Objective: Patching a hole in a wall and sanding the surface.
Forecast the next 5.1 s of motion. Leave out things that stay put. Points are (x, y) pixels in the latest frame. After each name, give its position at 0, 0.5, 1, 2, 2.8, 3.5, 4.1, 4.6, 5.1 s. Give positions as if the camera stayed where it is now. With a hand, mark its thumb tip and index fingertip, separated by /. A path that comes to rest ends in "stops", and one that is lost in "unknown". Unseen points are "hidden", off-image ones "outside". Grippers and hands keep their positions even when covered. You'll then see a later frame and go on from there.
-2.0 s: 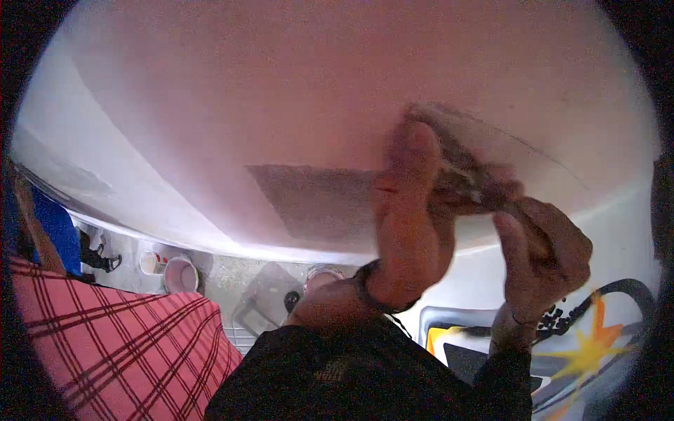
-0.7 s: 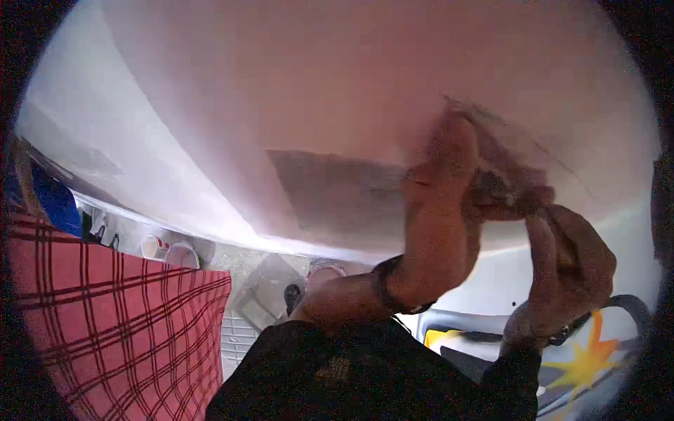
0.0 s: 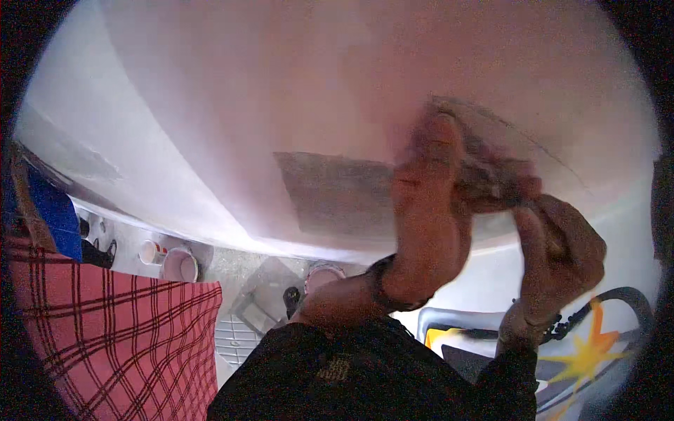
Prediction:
metal putty knife with wooden handle: (503, 185) (499, 199) (512, 212) (453, 214) (356, 288) (369, 299) (539, 271) (588, 215) (546, 171)
left hand: (445, 127)/(485, 135) (439, 142)/(485, 156) (468, 162)/(508, 184) (391, 172)/(424, 185) (327, 260)/(330, 258) (318, 280)/(320, 282) (282, 257)/(287, 273) (302, 256)/(307, 269) (303, 256)/(309, 266)
right hand: (517, 212)/(538, 202) (525, 223)/(543, 214) (534, 238)/(552, 230) (459, 244)/(480, 225) (370, 302)/(371, 293) (405, 303)/(400, 298) (558, 288)/(553, 283) (600, 238)/(600, 238) (576, 202)/(583, 206)

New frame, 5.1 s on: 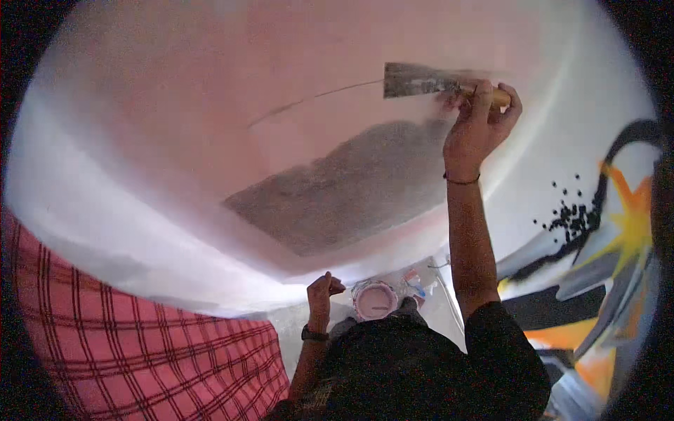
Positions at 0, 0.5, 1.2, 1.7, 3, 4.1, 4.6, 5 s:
metal putty knife with wooden handle: (442, 84) (205, 202) (545, 96) (417, 77) (185, 180) (405, 75) (500, 79) (534, 178)
left hand: (326, 274)/(336, 281) (306, 286)/(317, 292) (326, 281)/(334, 289) (325, 282)/(333, 289) (175, 196)/(175, 200) (401, 81)/(384, 77) (495, 81)/(483, 79) (531, 182)/(524, 182)
right hand: (483, 85)/(499, 83) (225, 195)/(254, 168) (560, 105)/(561, 105) (450, 82)/(461, 81) (335, 263)/(332, 257) (462, 269)/(459, 268) (483, 261)/(480, 261) (479, 250)/(474, 247)

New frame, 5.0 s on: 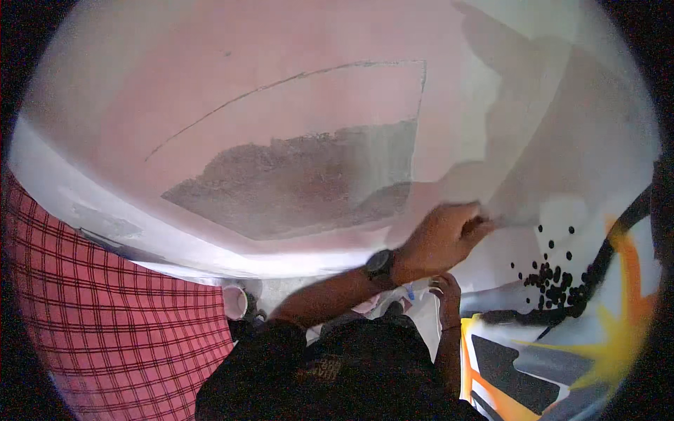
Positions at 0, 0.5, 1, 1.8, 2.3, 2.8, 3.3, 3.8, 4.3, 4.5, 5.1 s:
metal putty knife with wooden handle: (495, 222) (396, 174) (404, 118) (399, 104) (398, 134) (429, 207) (301, 219) (235, 223) (204, 184) (197, 169) (189, 175)
left hand: (486, 228)/(479, 223) (401, 182)/(397, 195) (408, 123)/(410, 139) (400, 112)/(400, 133) (396, 132)/(400, 150) (378, 193)/(380, 188) (280, 226)/(278, 225) (220, 220)/(215, 215) (205, 197)/(190, 184) (196, 184)/(184, 168) (184, 189)/(180, 170)
right hand: (443, 280)/(441, 273) (405, 219)/(401, 206) (405, 183)/(404, 163) (397, 175)/(400, 151) (414, 185)/(412, 174) (469, 194)/(464, 193) (326, 213)/(330, 206) (247, 227)/(260, 207) (212, 194)/(227, 183) (207, 177)/(216, 167) (196, 185)/(210, 177)

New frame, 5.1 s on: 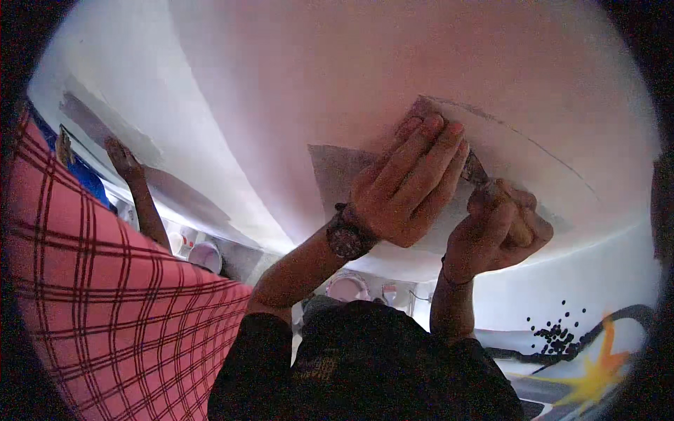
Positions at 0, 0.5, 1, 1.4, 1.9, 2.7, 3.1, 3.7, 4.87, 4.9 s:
metal putty knife with wooden handle: (475, 173) (469, 176) (460, 171) (470, 174) (483, 178) (502, 186) (514, 193) (486, 180) (469, 170) (472, 170)
left hand: (445, 182)/(456, 150) (434, 181)/(446, 151) (422, 172)/(435, 143) (423, 175)/(434, 143) (439, 182)/(448, 147) (457, 193)/(466, 163) (472, 203)/(478, 171) (453, 201)/(463, 169) (432, 175)/(437, 145) (435, 178)/(441, 146)
right hand: (512, 210)/(522, 209) (508, 215)/(523, 213) (506, 211)/(527, 210) (510, 218)/(531, 212) (525, 221)/(539, 213) (537, 215)/(553, 212) (550, 226)/(554, 222) (542, 214)/(554, 211) (529, 209)/(546, 205) (529, 209)/(547, 205)

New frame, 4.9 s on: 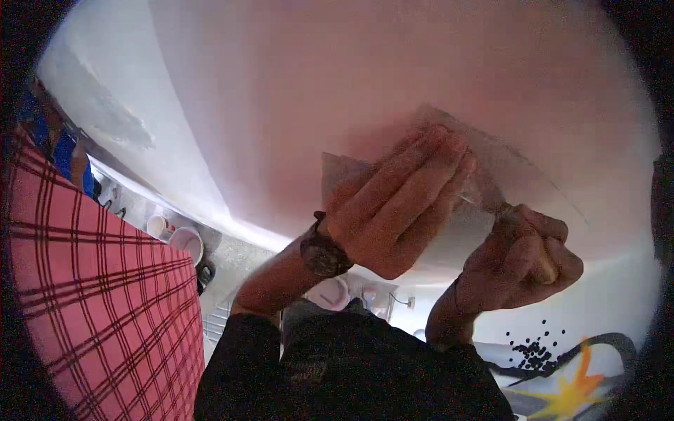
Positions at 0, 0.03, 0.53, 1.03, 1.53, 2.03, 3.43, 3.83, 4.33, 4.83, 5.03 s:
metal putty knife with wooden handle: (487, 194) (489, 194) (488, 186) (485, 178) (398, 254) (499, 230) (549, 168) (536, 169) (535, 163) (524, 162) (523, 159)
left hand: (446, 194)/(457, 162) (450, 198)/(461, 164) (434, 199)/(450, 158) (406, 198)/(421, 160) (368, 260)/(386, 231) (379, 280)/(385, 256) (514, 155)/(537, 190) (498, 154)/(521, 224) (494, 158)/(510, 217) (492, 165)/(510, 223) (477, 155)/(500, 219)
right hand: (541, 243)/(555, 239) (541, 243)/(557, 239) (534, 229)/(556, 226) (503, 194)/(537, 206) (414, 272)/(434, 249) (482, 249)/(474, 245) (539, 191)/(533, 164) (529, 186)/(525, 181) (528, 186)/(518, 165) (521, 182)/(514, 182) (513, 175)/(508, 173)

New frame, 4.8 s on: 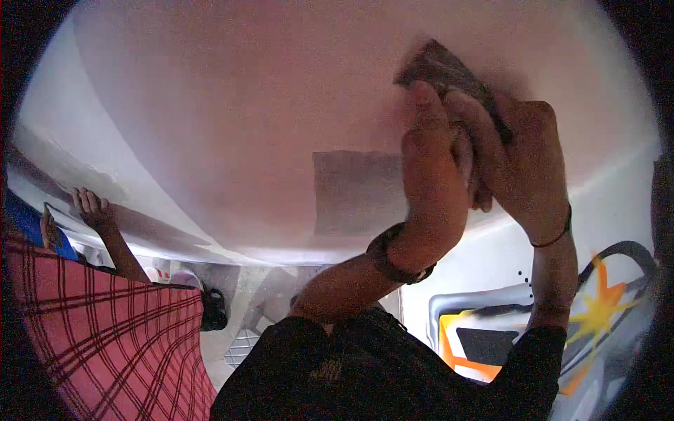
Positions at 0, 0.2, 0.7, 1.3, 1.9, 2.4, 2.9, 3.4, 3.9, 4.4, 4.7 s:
metal putty knife with wooden handle: (470, 86) (467, 84) (451, 70) (404, 60) (390, 58) (401, 59) (429, 68) (428, 59) (395, 60) (365, 53) (384, 53)
left hand: (432, 99)/(476, 156) (412, 94)/(463, 155) (388, 87)/(446, 142) (344, 81)/(404, 149) (340, 81)/(393, 131) (365, 99)/(394, 167) (361, 87)/(418, 144) (370, 82)/(415, 131) (326, 78)/(390, 120) (301, 82)/(360, 89) (326, 76)/(383, 92)
right hand: (474, 108)/(467, 112) (461, 103)/(457, 105) (440, 92)/(443, 86) (407, 88)/(410, 82) (399, 85)/(400, 74) (415, 88)/(417, 81) (430, 94)/(435, 89) (425, 91)/(426, 84) (393, 87)/(397, 81) (348, 81)/(377, 77) (384, 78)/(393, 73)

